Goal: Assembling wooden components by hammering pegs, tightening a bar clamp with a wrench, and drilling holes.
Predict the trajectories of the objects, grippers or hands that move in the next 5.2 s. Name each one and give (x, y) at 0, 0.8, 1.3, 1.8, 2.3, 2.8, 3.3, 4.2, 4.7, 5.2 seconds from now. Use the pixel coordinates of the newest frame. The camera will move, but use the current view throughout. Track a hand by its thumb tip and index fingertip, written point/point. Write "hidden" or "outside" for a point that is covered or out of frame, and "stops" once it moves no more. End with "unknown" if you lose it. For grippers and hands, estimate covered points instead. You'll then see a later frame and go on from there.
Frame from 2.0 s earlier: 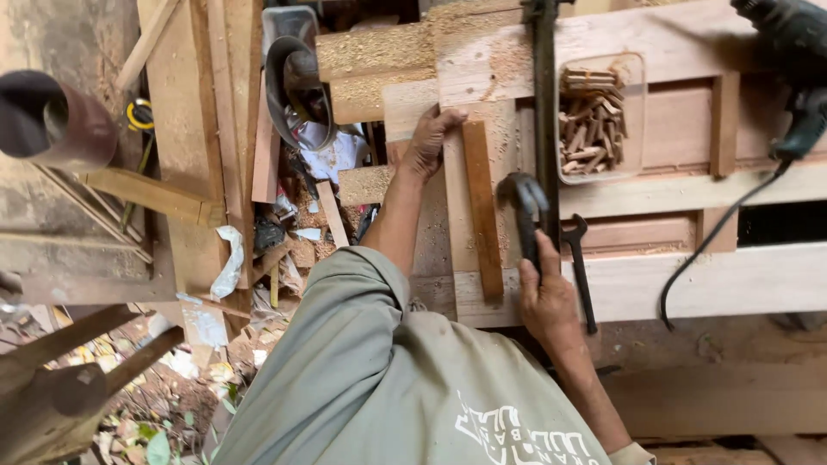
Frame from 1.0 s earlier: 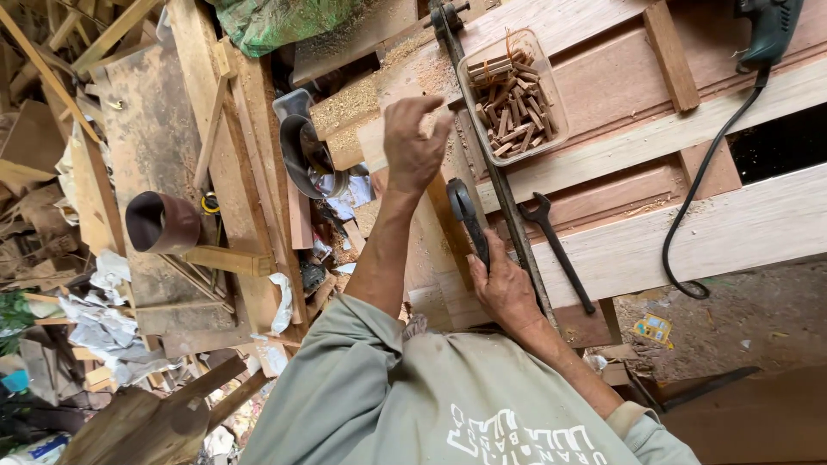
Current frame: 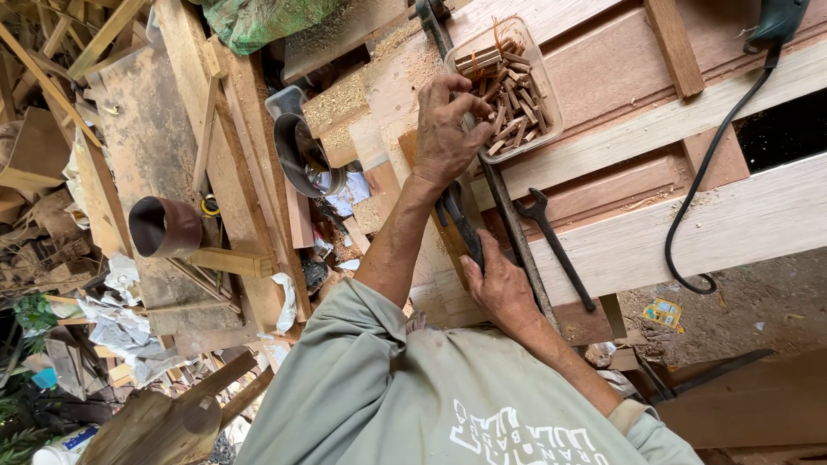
small wooden peg: hidden hidden hidden (469, 161) (440, 177) hidden hidden hidden hidden hidden
left hand: (494, 120)/(485, 114) (484, 116)/(481, 104) (500, 122)/(491, 115) (475, 177)/(467, 166) (451, 187)/(440, 169) (490, 132)/(488, 106) (493, 114)/(483, 112) (490, 105)/(483, 120) (461, 104)/(461, 96) (481, 109)/(470, 97)

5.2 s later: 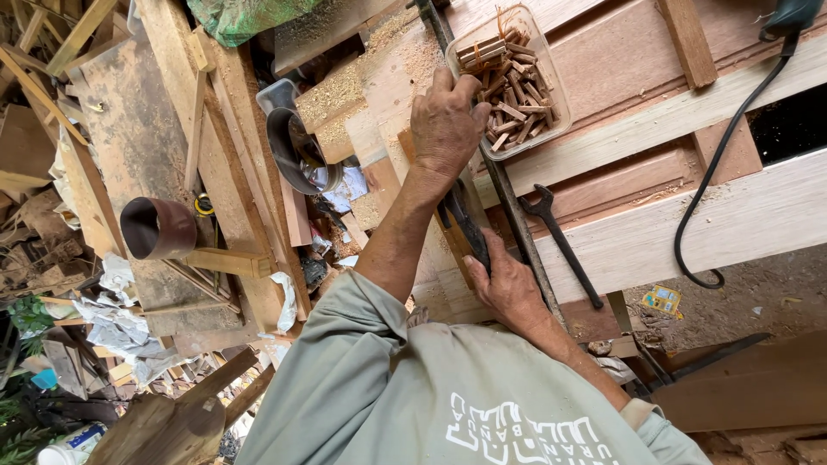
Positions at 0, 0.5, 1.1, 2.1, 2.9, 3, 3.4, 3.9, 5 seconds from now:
black claw hammer: (464, 225) (464, 226) (462, 220) (464, 219) (469, 229) (469, 229) (467, 229) (467, 228) (496, 229)
left hand: (485, 102)/(473, 90) (487, 121)/(488, 112) (474, 107)/(466, 83) (453, 123)/(459, 123) (515, 137)/(506, 110) (512, 138)/(504, 107) (515, 108)/(503, 99) (510, 97)/(508, 101) (418, 260)/(418, 246)
right hand: (470, 262)/(483, 229) (470, 262)/(482, 229) (470, 263)/(481, 230) (470, 257)/(479, 229) (469, 263)/(480, 228) (469, 263)/(480, 228) (469, 262)/(482, 230) (469, 262)/(483, 229) (466, 277)/(475, 267)

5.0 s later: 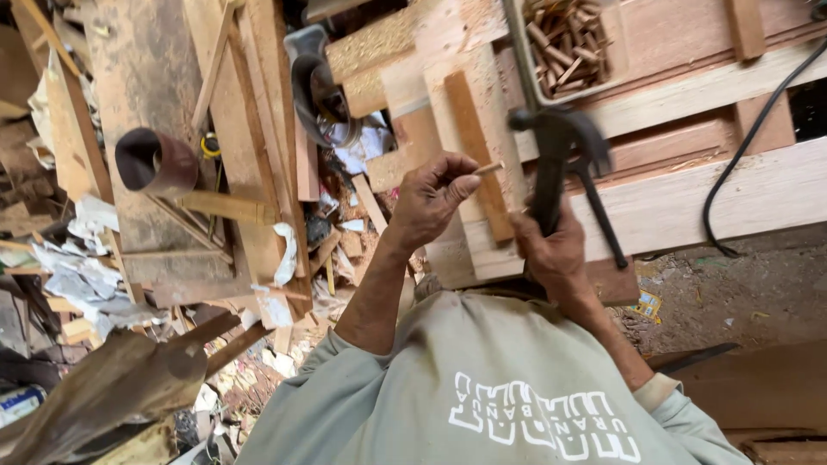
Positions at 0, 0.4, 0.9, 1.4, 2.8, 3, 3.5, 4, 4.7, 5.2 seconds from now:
black claw hammer: (553, 165) (546, 209) (549, 258) (575, 254) (534, 235) (516, 239) (523, 242) (532, 235) (539, 208) (551, 180)
small wooden peg: (486, 169) (475, 263) (488, 311) (500, 292) (484, 212) (482, 212) (485, 217) (484, 213) hidden hidden
left hand: (480, 180)/(479, 169) (470, 264)/(469, 255) (490, 313)/(488, 298) (497, 300)/(495, 287) (483, 218)/(482, 212) (482, 218)/(481, 213) (480, 223)/(481, 217) (481, 219)/(482, 214) (443, 48)/(445, 36) (468, 20)/(467, 5)
right hand: (514, 213)/(523, 205) (496, 257)/(510, 241) (507, 290)/(517, 275) (518, 274)/(538, 263) (529, 270)/(534, 241) (516, 268)/(521, 240) (520, 276)/(530, 247) (528, 271)/(544, 243) (526, 254)/(536, 248) (533, 227)/(543, 228)

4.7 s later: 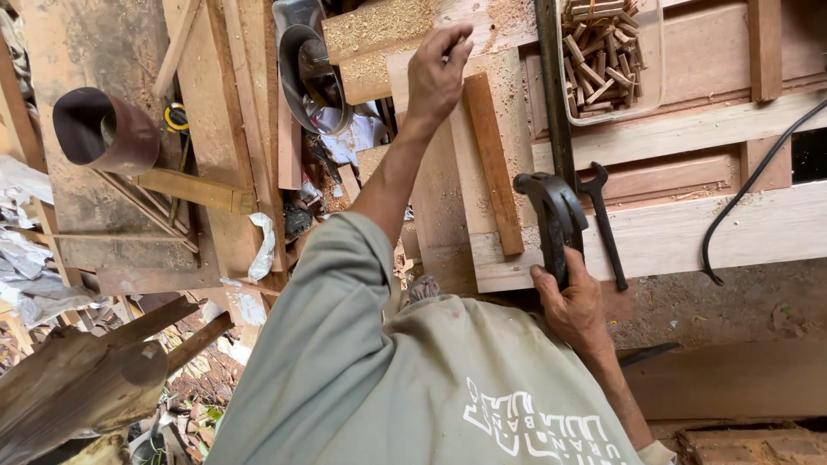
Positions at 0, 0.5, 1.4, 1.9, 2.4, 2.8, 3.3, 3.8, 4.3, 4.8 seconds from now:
black claw hammer: (556, 225) (571, 193) (530, 40) (491, 0) outside outside (517, 2) (482, 17) (480, 28) (481, 20)
left hand: (469, 43)/(472, 30) (497, 15)/outside (495, 31)/outside (492, 29)/outside (466, 37)/(406, 13) (463, 47)/(461, 58) (461, 47)/(455, 62) (458, 47)/(453, 60) (461, 46)/(457, 57) (461, 48)/(451, 59)
right hand: (539, 271)/(548, 265) (550, 245)/(559, 246) (534, 106)/(556, 60) (510, 76)/(522, 27) (532, 74)/(555, 24) (541, 74)/(556, 22) (530, 87)/(546, 39) (504, 96)/(512, 53) (507, 81)/(512, 45) (504, 80)/(515, 37)

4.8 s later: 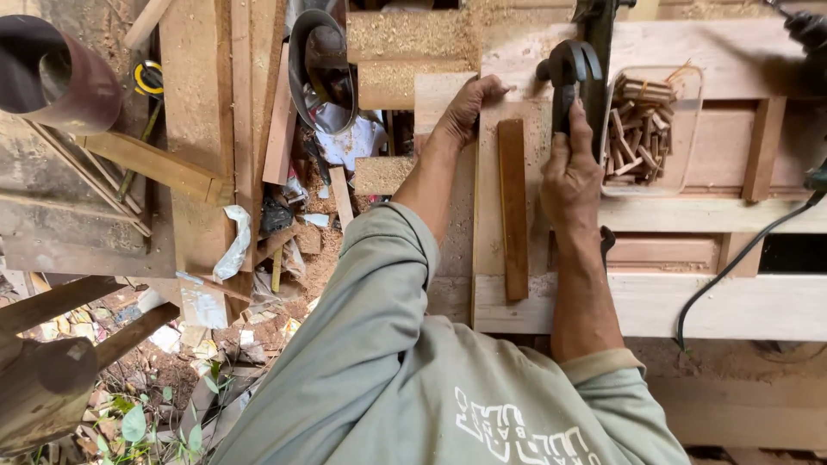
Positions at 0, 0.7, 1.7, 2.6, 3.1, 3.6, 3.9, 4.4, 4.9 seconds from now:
black claw hammer: (570, 88) (605, 66) (813, 373) outside outside outside stops
left hand: (502, 85)/(490, 94) (499, 83)/(492, 93) (509, 89)/(517, 83) (483, 221)/(478, 210) (484, 218)/(484, 232) (478, 213)/(480, 227) (479, 219)/(489, 230) (470, 203)/(474, 213) (457, 210)/(465, 224)
right hand: (558, 139)/(578, 100) (586, 141)/(615, 109) (630, 320)/(661, 289) outside outside (764, 268)/(778, 262) (821, 270)/outside outside outside

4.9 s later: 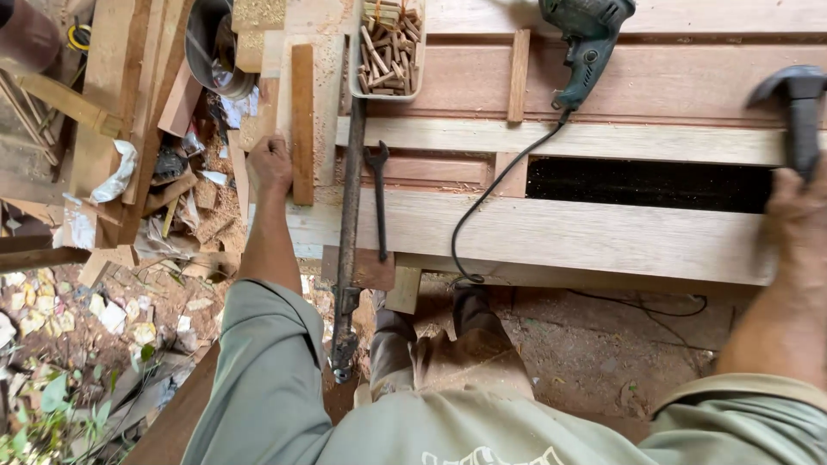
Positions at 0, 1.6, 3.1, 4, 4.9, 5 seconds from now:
small steel open-end wrench: hidden hidden (424, 379) (308, 398) (316, 363) (317, 363)
left hand: (277, 136)/(287, 151) (277, 130)/(286, 148) (309, 278)/(309, 278) (332, 233)/(335, 240) (340, 235)/(338, 249) (339, 235)/(336, 249)
right hand: (771, 170)/(809, 153) (663, 127)/(660, 123) (423, 413)/(428, 391) (282, 427)/(307, 409) (289, 363)/(289, 358) (291, 358)/(290, 355)

